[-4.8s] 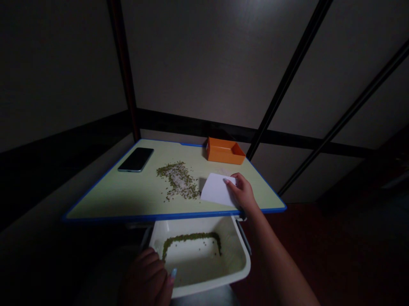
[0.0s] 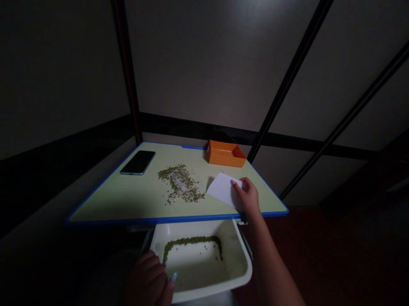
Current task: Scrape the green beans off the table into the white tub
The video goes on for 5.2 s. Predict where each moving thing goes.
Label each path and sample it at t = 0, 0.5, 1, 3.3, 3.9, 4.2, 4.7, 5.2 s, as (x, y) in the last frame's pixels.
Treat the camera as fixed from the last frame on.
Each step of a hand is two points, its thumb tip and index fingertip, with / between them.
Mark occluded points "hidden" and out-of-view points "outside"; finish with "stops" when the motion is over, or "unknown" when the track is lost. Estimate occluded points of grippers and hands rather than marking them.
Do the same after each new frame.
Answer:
right hand: (233, 182)/(237, 186) (230, 182)/(233, 184) (232, 182)/(235, 185) (230, 182)/(231, 183) (230, 184)/(231, 184) (230, 184)/(230, 184) (228, 185)/(228, 185) (232, 183)/(233, 184)

